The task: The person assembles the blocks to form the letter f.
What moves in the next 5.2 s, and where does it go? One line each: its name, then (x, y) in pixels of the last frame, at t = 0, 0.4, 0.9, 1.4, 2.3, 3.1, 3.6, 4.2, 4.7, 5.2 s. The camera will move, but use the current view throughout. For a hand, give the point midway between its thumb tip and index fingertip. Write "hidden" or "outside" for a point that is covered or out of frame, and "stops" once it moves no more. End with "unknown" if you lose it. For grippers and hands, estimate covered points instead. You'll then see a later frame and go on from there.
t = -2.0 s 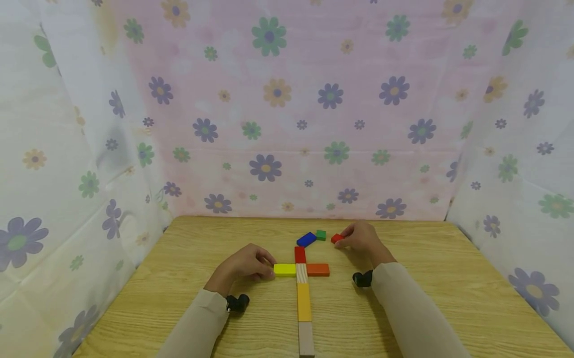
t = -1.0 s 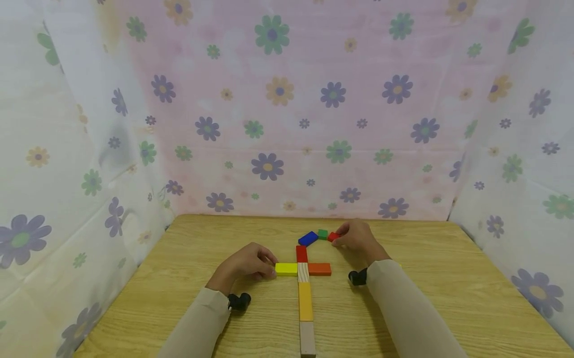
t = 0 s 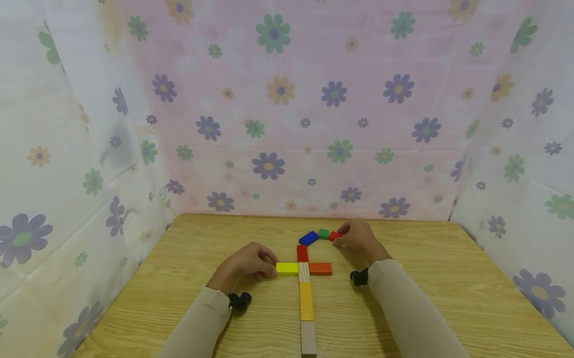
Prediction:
right hand: (341, 240) (342, 240) (342, 239) (342, 240) (342, 240) (350, 234) (363, 238) (379, 247) (384, 252) (390, 259)

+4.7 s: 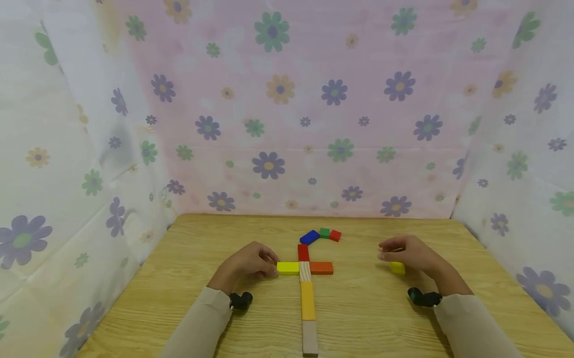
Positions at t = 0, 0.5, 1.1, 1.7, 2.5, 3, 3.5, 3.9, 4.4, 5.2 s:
small yellow square block: (397, 267) (397, 267) (397, 267) (398, 267) (396, 264) (389, 253) (374, 242) (368, 236) (354, 233) (349, 238)
right hand: (385, 251) (391, 258) (403, 266) (403, 267) (402, 265) (394, 254) (380, 244) (371, 237) (359, 234) (353, 240)

